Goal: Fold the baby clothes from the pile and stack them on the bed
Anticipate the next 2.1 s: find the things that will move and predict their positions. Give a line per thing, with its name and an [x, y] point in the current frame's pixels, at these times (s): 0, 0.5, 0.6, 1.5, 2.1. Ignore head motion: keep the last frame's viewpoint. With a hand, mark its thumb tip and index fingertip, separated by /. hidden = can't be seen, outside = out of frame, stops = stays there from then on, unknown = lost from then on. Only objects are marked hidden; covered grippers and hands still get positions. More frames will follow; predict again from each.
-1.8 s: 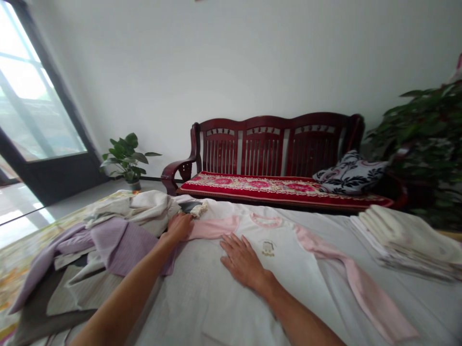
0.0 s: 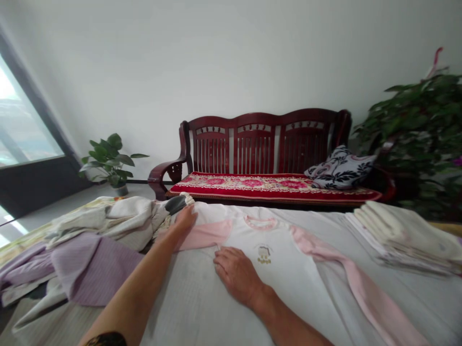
left hand: [195, 212]/[194, 207] [217, 234]/[222, 225] [221, 230]/[224, 224] [307, 266]/[313, 260] [365, 340]/[358, 297]
right hand: [217, 265]/[213, 266] [220, 264]/[215, 262] [236, 260]/[228, 258] unknown

